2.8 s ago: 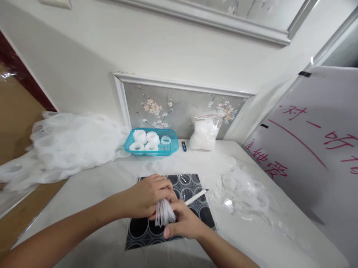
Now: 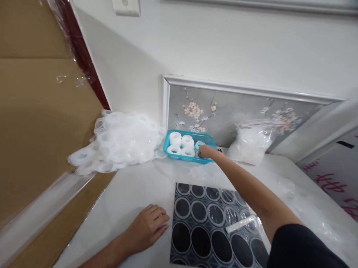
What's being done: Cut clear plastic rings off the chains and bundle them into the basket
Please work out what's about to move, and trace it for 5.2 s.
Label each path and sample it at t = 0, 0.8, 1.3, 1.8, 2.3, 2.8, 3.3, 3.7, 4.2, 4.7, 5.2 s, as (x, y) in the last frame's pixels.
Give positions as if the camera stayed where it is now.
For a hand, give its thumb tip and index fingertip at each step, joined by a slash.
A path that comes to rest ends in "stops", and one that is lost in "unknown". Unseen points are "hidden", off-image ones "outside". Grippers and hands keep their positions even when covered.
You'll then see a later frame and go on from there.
white craft knife: (242, 223) (239, 224) (250, 193) (253, 181) (209, 199) (204, 196) (204, 197) (196, 240) (224, 206) (218, 231) (246, 204)
clear plastic sheet of rings: (213, 223) (213, 223) (214, 223) (216, 222) (217, 231) (214, 228) (215, 228) (216, 227) (216, 229) (216, 228) (220, 230)
left hand: (166, 223)/(169, 222) (178, 214)/(178, 214) (185, 173)/(182, 172) (183, 171)/(180, 166) (185, 231)/(187, 225) (184, 232)/(187, 226) (184, 233)/(188, 226) (183, 235)/(187, 222) (201, 245)/(199, 224) (208, 256)/(203, 222) (215, 247)/(209, 221)

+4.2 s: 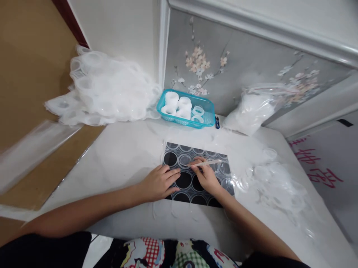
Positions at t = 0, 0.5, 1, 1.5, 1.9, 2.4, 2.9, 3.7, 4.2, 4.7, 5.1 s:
white craft knife: (205, 163) (195, 181) (224, 162) (217, 166) (202, 189) (237, 168) (221, 183) (245, 171) (240, 170) (245, 168) (245, 170)
left hand: (179, 189)/(180, 175) (183, 195)/(184, 174) (190, 190)/(189, 174) (199, 191)/(198, 174) (200, 192)/(199, 176) (212, 187)/(208, 174) (211, 196)/(211, 175) (225, 193)/(223, 175) (226, 200)/(223, 175) (225, 191)/(222, 174) (225, 190)/(222, 175)
right hand: (193, 165)/(188, 167) (187, 174)/(183, 173) (212, 160)/(205, 159) (207, 167)/(200, 166) (202, 174)/(196, 173) (226, 168)/(218, 167) (217, 174)/(211, 174) (234, 170)/(227, 167) (247, 165)/(238, 162) (240, 168)/(231, 167) (236, 169)/(227, 167)

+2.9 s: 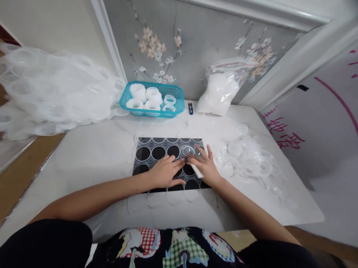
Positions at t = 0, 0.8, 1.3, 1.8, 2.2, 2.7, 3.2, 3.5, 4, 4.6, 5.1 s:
white craft knife: (195, 169) (216, 153) (212, 152) (215, 150) (215, 152) (217, 158) (218, 157) (207, 172) (208, 153) (199, 152) (199, 153)
left hand: (186, 183)/(186, 164) (199, 177)/(198, 161) (200, 184)/(198, 161) (199, 175)/(197, 161) (199, 175)/(198, 161) (199, 175)/(197, 162) (199, 175)/(198, 162) (200, 177)/(198, 162) (189, 181)/(187, 162) stops
right hand: (191, 161)/(186, 162) (206, 154)/(201, 152) (217, 147)/(210, 146) (210, 151)/(204, 152) (207, 153)/(201, 153) (206, 156)/(199, 154) (206, 156)/(199, 154) (204, 159)/(198, 159) (197, 153)/(191, 154) (191, 154)/(187, 156) (192, 154)/(189, 156)

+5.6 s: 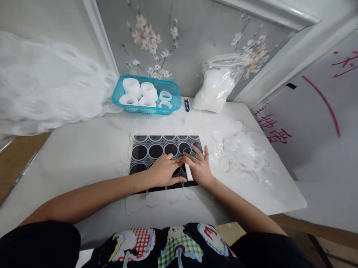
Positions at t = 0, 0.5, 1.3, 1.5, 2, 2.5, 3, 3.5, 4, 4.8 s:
white craft knife: (188, 170) (189, 149) (188, 150) (185, 158) (187, 138) (174, 148) (162, 177) (155, 150) (156, 153) (184, 142)
left hand: (186, 180)/(184, 163) (174, 180)/(172, 163) (172, 179)/(171, 163) (172, 180)/(170, 163) (165, 185)/(164, 165) (159, 182)/(157, 165) (160, 185)/(156, 166) (150, 188)/(147, 169) (149, 185)/(147, 170) (158, 160)/(162, 157)
right hand: (190, 157)/(184, 156) (179, 151)/(174, 152) (176, 154)/(172, 157) (173, 161)/(168, 161) (179, 136)/(174, 139) (161, 155)/(160, 159) (159, 164)/(153, 164) (144, 157)/(143, 161) (144, 163)/(141, 165) (176, 141)/(174, 145)

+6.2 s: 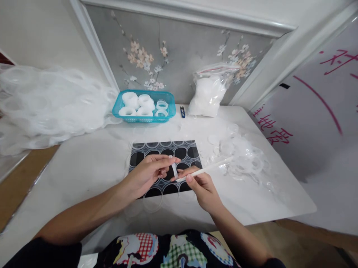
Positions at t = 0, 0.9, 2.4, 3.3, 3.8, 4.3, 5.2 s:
white craft knife: (202, 170) (208, 175) (226, 175) (242, 199) (233, 204) (220, 164) (216, 160)
thin bundle of clear rings: (174, 168) (175, 166) (176, 172) (172, 186) (167, 183) (155, 126) (161, 106)
left hand: (177, 160)/(180, 163) (182, 174)/(184, 161) (170, 189)/(168, 208) (161, 190)/(178, 170) (165, 182)/(178, 167) (161, 130)/(156, 120) (161, 114)/(159, 111)
right hand: (186, 177)/(177, 178) (187, 182)/(179, 182) (237, 178)/(215, 191) (225, 226)/(214, 243) (202, 220)/(190, 226) (203, 162)/(195, 164) (205, 158)/(197, 160)

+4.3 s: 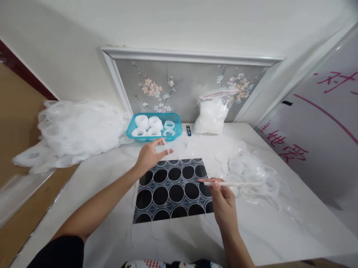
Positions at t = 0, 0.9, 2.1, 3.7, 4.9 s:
white craft knife: (230, 184) (227, 180) (243, 186) outside (210, 161)
clear plastic sheet of rings: (173, 193) (173, 193) (173, 193) (174, 144) (176, 179)
thin bundle of clear rings: (166, 146) (170, 125) (170, 125) (165, 129) (165, 129)
left hand: (171, 149)/(166, 140) (171, 132)/(168, 129) (174, 132)/(173, 129) (65, 90)/(79, 105) (146, 187)/(144, 186)
right hand: (213, 182)/(204, 183) (215, 178)/(207, 179) (228, 181)/(222, 181) outside (211, 159)/(209, 157)

